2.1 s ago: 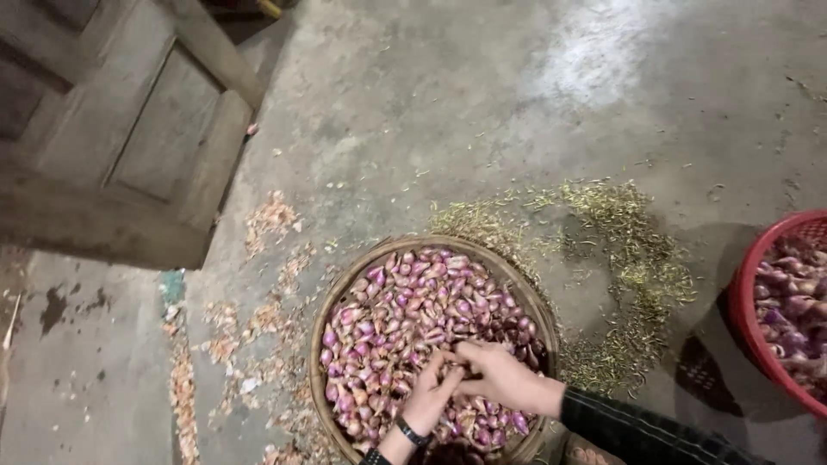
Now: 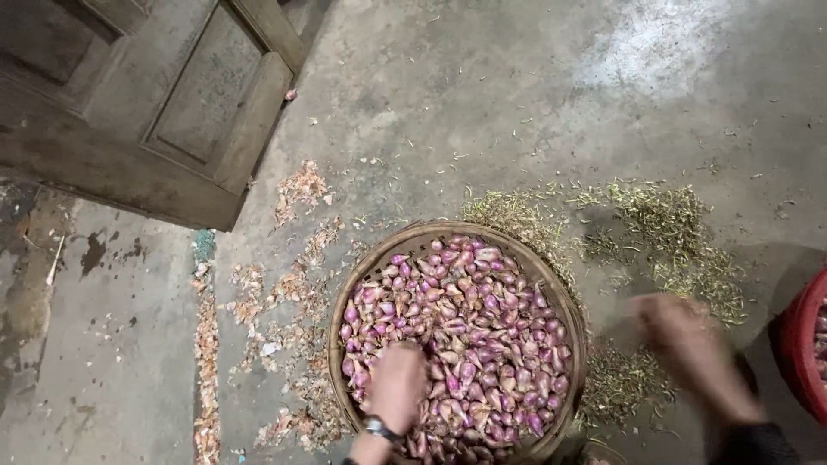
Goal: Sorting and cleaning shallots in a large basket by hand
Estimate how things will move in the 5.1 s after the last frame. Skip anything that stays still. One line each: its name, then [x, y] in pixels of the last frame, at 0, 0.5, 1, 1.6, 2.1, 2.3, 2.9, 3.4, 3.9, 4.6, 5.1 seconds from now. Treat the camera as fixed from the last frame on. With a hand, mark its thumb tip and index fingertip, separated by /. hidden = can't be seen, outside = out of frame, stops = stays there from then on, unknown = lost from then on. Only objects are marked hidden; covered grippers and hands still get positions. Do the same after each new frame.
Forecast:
left hand: [416, 358]/[417, 360] [381, 341]/[381, 329] [391, 346]/[390, 339] [373, 359]/[380, 342] [456, 455]/[445, 390] [454, 396]/[460, 353] [425, 330]/[424, 315] [460, 405]/[476, 374] [417, 353]/[427, 332] [496, 294]/[486, 289] [452, 412]/[469, 391]
right hand: [667, 310]/[671, 313] [656, 341]/[637, 335] [472, 363]/[461, 359] [464, 303]/[454, 295] [499, 392]/[484, 392] [513, 380]/[503, 384] [489, 365]/[476, 346] [500, 405]/[496, 399] [502, 343]/[494, 325] [551, 341]/[545, 328] [635, 352]/[634, 352]

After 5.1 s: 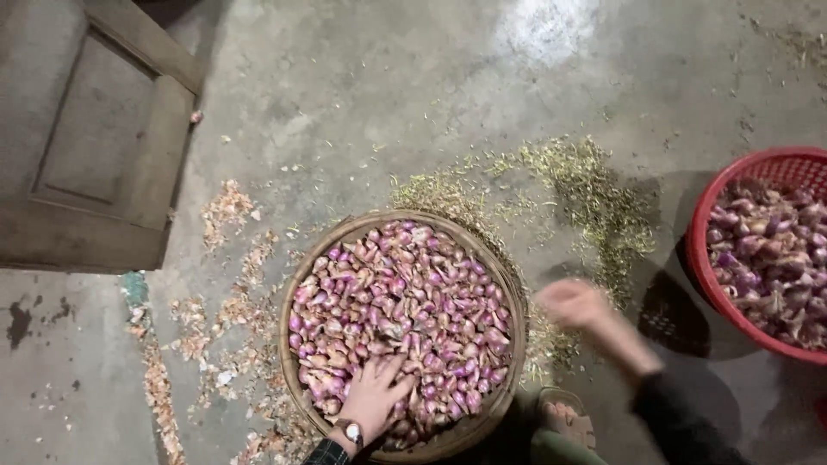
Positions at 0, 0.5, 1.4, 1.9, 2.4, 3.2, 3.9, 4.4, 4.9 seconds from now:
left hand: [397, 397]/[409, 373] [418, 368]/[409, 349] [397, 325]/[392, 323] unknown
right hand: [549, 299]/[548, 300] [480, 289]/[473, 285] [766, 245]/[796, 237] [799, 248]/[826, 225] outside [428, 303]/[406, 297] [443, 292]/[437, 272] [396, 378]/[389, 369] [402, 373]/[395, 376]

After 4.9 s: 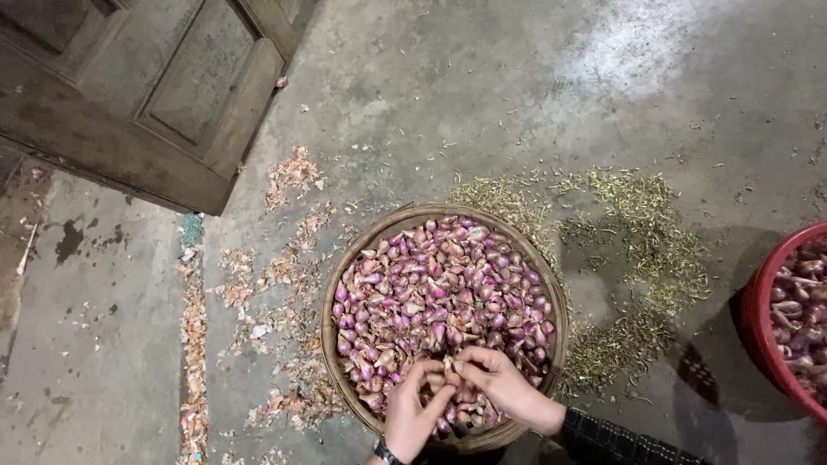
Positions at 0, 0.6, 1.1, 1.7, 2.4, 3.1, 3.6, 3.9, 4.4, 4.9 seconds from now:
round woven bamboo basket of shallots: [445, 328] [445, 328] [445, 328] [445, 328] [461, 312] [421, 297] [426, 302] [430, 304] [415, 291] [441, 318]
left hand: [449, 385]/[444, 373] [448, 400]/[450, 374] [431, 391]/[431, 379] [409, 309]/[419, 284] [348, 335]/[338, 332] [306, 343]/[293, 324] [299, 378]/[275, 361] [331, 351]/[304, 340] [290, 362]/[267, 341] [315, 389]/[282, 370]
right hand: [457, 369]/[450, 371] [467, 363]/[465, 370] [689, 314]/[669, 323] [477, 365]/[459, 331] [562, 259]/[558, 269] [548, 250]/[541, 237] [590, 276]/[573, 273] [546, 262]/[541, 272] [562, 268]/[558, 252] [603, 298]/[595, 283]

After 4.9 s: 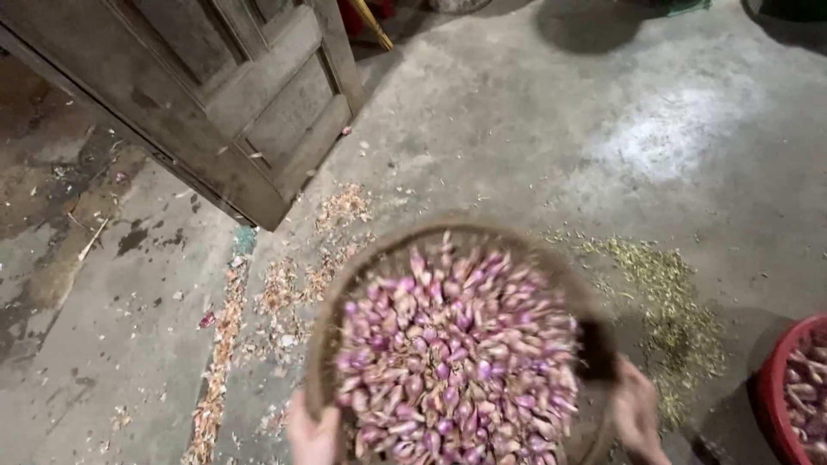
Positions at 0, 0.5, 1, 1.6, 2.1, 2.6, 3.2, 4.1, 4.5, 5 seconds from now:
round woven bamboo basket of shallots: [460, 366] [453, 378] [450, 359] [459, 336] [456, 364] [465, 377] stops
left hand: [332, 412]/[304, 387] [346, 405]/[336, 384] [344, 374]/[330, 361] [330, 376]/[305, 352] [357, 398]/[336, 377] outside/[425, 443] outside/[432, 448] outside/[459, 453] outside/[454, 464] outside
right hand: [620, 373]/[612, 358] [572, 350]/[568, 375] [578, 331]/[566, 340] [596, 336]/[590, 323] [560, 343]/[567, 343] [491, 400]/[489, 396] outside/[450, 460] [466, 457]/outside outside outside

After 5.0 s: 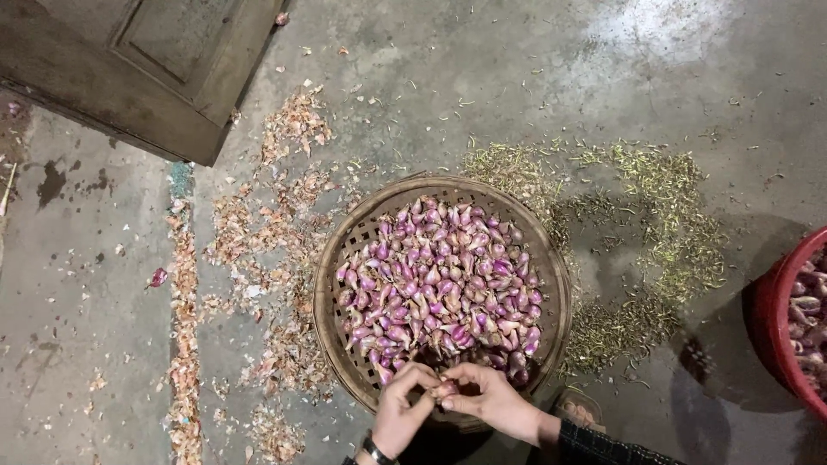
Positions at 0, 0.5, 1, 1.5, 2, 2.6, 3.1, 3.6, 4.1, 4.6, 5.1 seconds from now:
small purple shallot: [443, 390] [450, 398] [451, 410] hidden hidden hidden hidden hidden hidden hidden hidden
left hand: [435, 394]/[438, 390] [441, 397]/[440, 396] [441, 417]/[442, 418] [398, 360]/[396, 351] [426, 355]/[432, 349] [386, 293]/[395, 274] [445, 319]/[440, 297] [476, 367]/[450, 314] [432, 338]/[430, 324] [404, 275]/[409, 286] [442, 293]/[447, 266]
right hand: [446, 405]/[441, 382] [452, 412]/[440, 376] [450, 420]/[441, 398] [496, 365]/[494, 361] [476, 314]/[470, 294] [458, 340]/[442, 303] [478, 337]/[460, 337] outside/[817, 259] [468, 329]/[464, 302] [497, 288]/[485, 261] [494, 277]/[491, 251]

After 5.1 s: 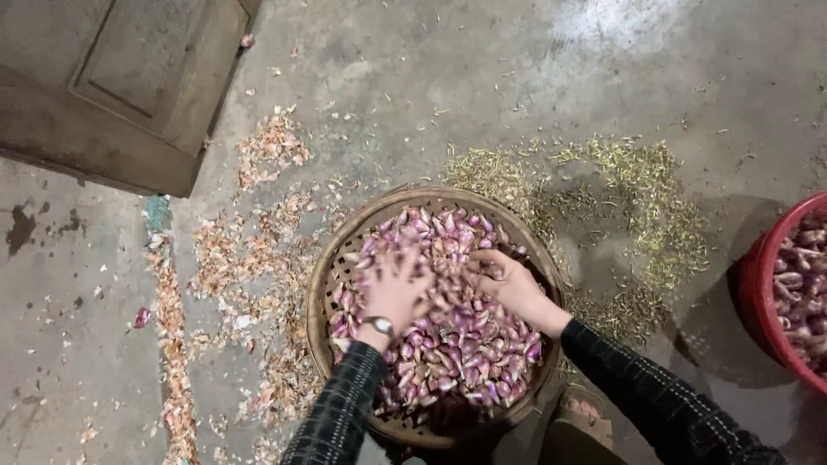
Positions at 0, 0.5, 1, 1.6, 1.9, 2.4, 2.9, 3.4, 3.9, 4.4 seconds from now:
left hand: [427, 301]/[429, 273] [410, 352]/[406, 335] [385, 313]/[400, 280] [441, 299]/[439, 257] [400, 351]/[409, 319] [457, 408]/[462, 350] [396, 291]/[401, 278] [386, 331]/[384, 334] [395, 392]/[392, 340] [393, 390]/[390, 340]
right hand: [474, 280]/[470, 254] [446, 400]/[427, 342] [475, 339]/[453, 334] [439, 359]/[439, 311] [455, 349]/[449, 339] [490, 392]/[473, 325] [467, 297]/[460, 280] [475, 258]/[470, 267] [487, 339]/[478, 307] [494, 322]/[477, 315]

